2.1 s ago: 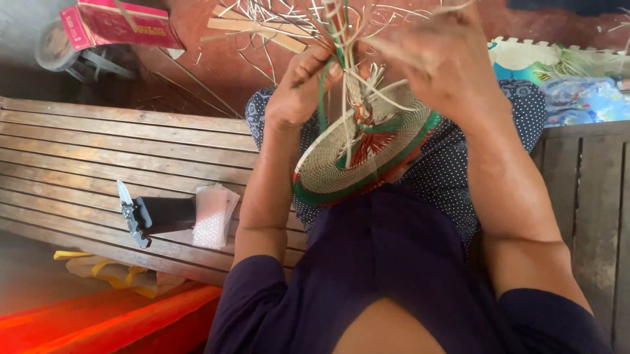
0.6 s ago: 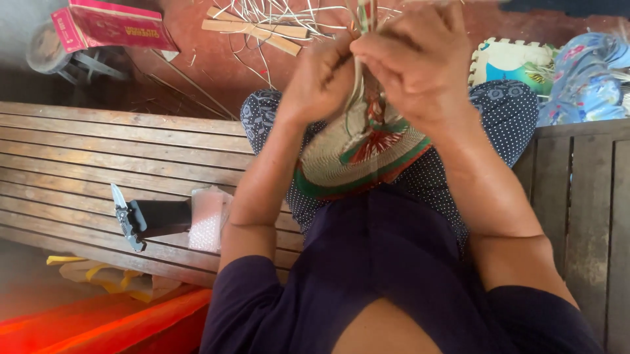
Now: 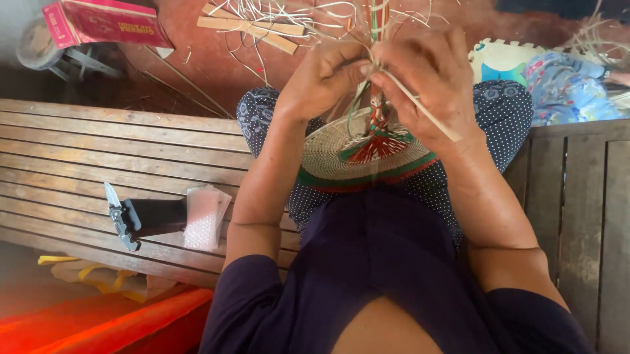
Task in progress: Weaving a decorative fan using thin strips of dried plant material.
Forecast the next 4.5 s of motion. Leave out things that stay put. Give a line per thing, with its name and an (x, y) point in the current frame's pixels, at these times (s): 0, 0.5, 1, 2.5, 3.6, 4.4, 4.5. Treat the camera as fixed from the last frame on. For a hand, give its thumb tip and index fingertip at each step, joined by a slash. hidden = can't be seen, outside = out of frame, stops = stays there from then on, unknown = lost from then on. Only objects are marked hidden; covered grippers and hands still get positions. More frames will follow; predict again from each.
left hand: (372, 64)/(366, 79) (372, 67)/(364, 81) (366, 76)/(355, 90) (350, 72)/(355, 72) (334, 84)/(334, 94) (336, 87)/(343, 68) (330, 86)/(340, 82)
right hand: (370, 77)/(377, 47) (389, 64)/(373, 75) (366, 65)/(378, 65) (371, 89)/(369, 80) (339, 98)/(346, 85) (343, 87)/(346, 87) (340, 104)/(347, 105)

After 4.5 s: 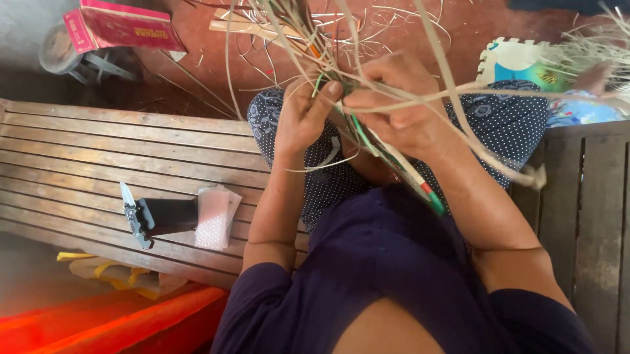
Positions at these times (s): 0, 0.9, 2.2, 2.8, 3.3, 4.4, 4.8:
woven fan with red and green trim: (379, 143) (362, 117) (367, 135) (380, 129) (399, 135) stops
left hand: (338, 85)/(348, 81) (338, 63)/(339, 27) (354, 59)/(343, 74) (365, 51)/(364, 60) (393, 74)/(392, 86) (381, 78)/(372, 87) (379, 78)/(365, 99)
right hand: (348, 102)/(354, 103) (392, 14)/(364, 29) (362, 65)/(354, 73) (368, 42)/(367, 37) (397, 78)/(410, 59) (382, 69)/(381, 62) (382, 54)/(401, 52)

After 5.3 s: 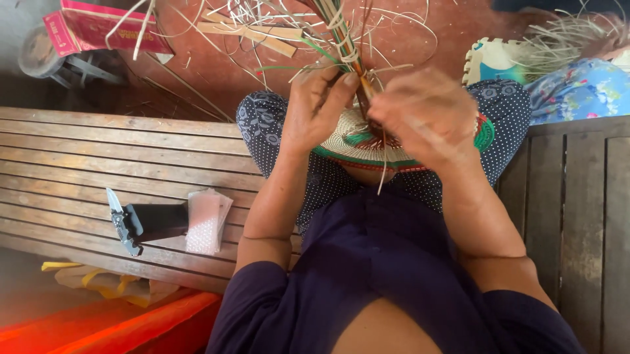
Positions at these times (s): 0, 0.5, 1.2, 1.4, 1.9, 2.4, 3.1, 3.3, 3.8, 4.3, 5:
woven fan with red and green trim: (378, 136) (383, 138) (369, 135) (373, 138) (382, 146) (376, 142) (375, 145) (376, 140) (384, 149) (383, 150) (357, 133)
left hand: (352, 75)/(350, 99) (356, 86)/(359, 84) (328, 95)/(348, 83) (333, 95)/(332, 113) (334, 100)/(344, 97) (338, 104)/(355, 109) (329, 92)/(323, 114) (328, 94)/(326, 109) (333, 100)/(336, 94) (326, 90)/(332, 99) (344, 58)/(345, 68)
right hand: (374, 103)/(375, 105) (375, 87)/(365, 75) (392, 140)/(374, 134) (360, 95)/(363, 76) (345, 121)/(353, 95) (356, 49)/(359, 52) (340, 91)/(325, 103) (344, 97)/(330, 109) (323, 98)/(333, 73) (365, 123)/(332, 112) (360, 64)/(375, 46)

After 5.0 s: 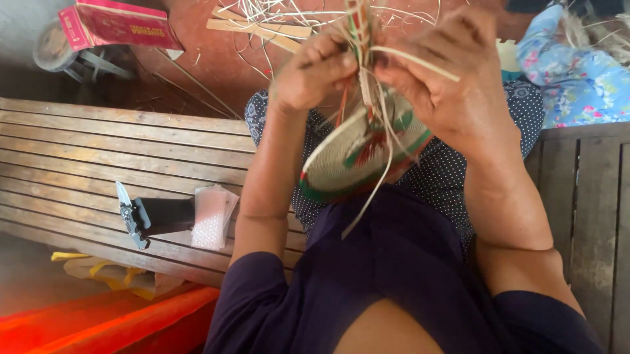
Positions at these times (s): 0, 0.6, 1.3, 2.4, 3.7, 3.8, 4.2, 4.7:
woven fan with red and green trim: (368, 136) (375, 142) (374, 142) (367, 140) (386, 138) (386, 138) (391, 135) (378, 138)
left hand: (357, 61)/(358, 70) (361, 72)/(362, 90) (360, 81)/(356, 96) (356, 67)/(343, 84) (385, 72)/(371, 89) (390, 76)/(390, 80) (364, 65)/(384, 61) (344, 81)/(344, 90)
right hand: (375, 67)/(390, 50) (394, 78)/(388, 81) (394, 73)/(408, 91) (356, 85)/(348, 87) (406, 77)/(384, 93) (396, 73)/(390, 81) (391, 59)/(394, 50) (384, 43)/(398, 63)

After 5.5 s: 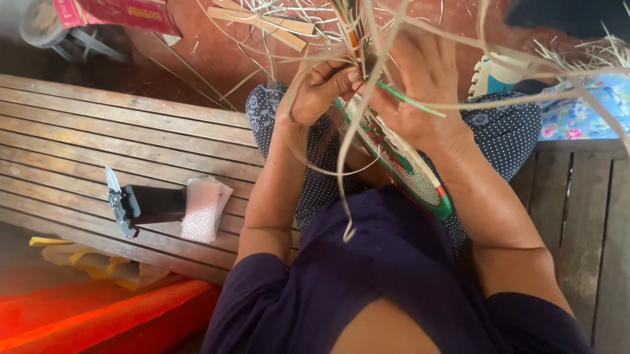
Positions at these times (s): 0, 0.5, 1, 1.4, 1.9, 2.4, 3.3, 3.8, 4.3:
woven fan with red and green trim: (384, 143) (388, 143) (388, 146) (385, 152) (350, 113) (374, 83) (382, 139) (368, 144) (376, 144)
left hand: (357, 75)/(363, 80) (360, 75)/(362, 85) (347, 87)/(346, 96) (344, 93)/(350, 89) (305, 47)/(312, 40) (323, 9)/(340, 3) (373, 77)/(367, 89) (370, 66)/(366, 81) (375, 72)/(366, 93)
right hand: (358, 80)/(378, 50) (370, 89)/(360, 93) (356, 96)/(350, 77) (352, 121)/(344, 116) (340, 126)/(336, 78) (343, 139)/(336, 114) (412, 44)/(421, 56) (364, 89)/(365, 94) (383, 87)/(379, 82)

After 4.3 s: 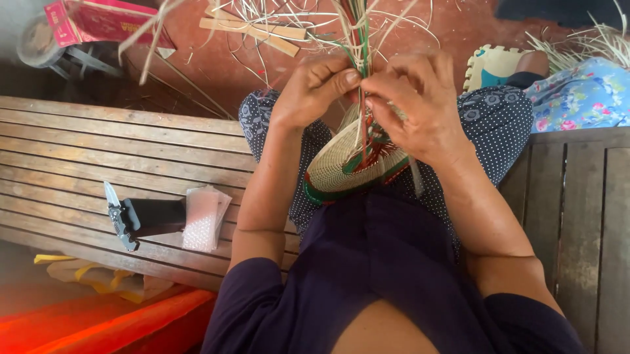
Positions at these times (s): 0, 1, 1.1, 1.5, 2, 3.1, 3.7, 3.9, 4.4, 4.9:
woven fan with red and green trim: (366, 146) (363, 148) (364, 147) (379, 142) (380, 145) (383, 147) (384, 144) (387, 145) (374, 147) (372, 150)
left hand: (361, 74)/(353, 95) (356, 69)/(364, 72) (352, 69)/(344, 86) (365, 75)/(357, 93) (369, 80)/(352, 94) (376, 73)/(361, 93) (371, 66)/(372, 80) (374, 74)/(372, 82) (338, 75)/(346, 60) (332, 103)/(341, 110)
right hand: (369, 89)/(364, 84) (356, 99)/(358, 103) (357, 105)/(360, 108) (388, 104)/(398, 82) (390, 89)/(384, 78) (373, 74)/(380, 57) (388, 84)/(375, 92) (394, 55)/(381, 68) (412, 147)/(405, 133) (361, 113)/(359, 85)

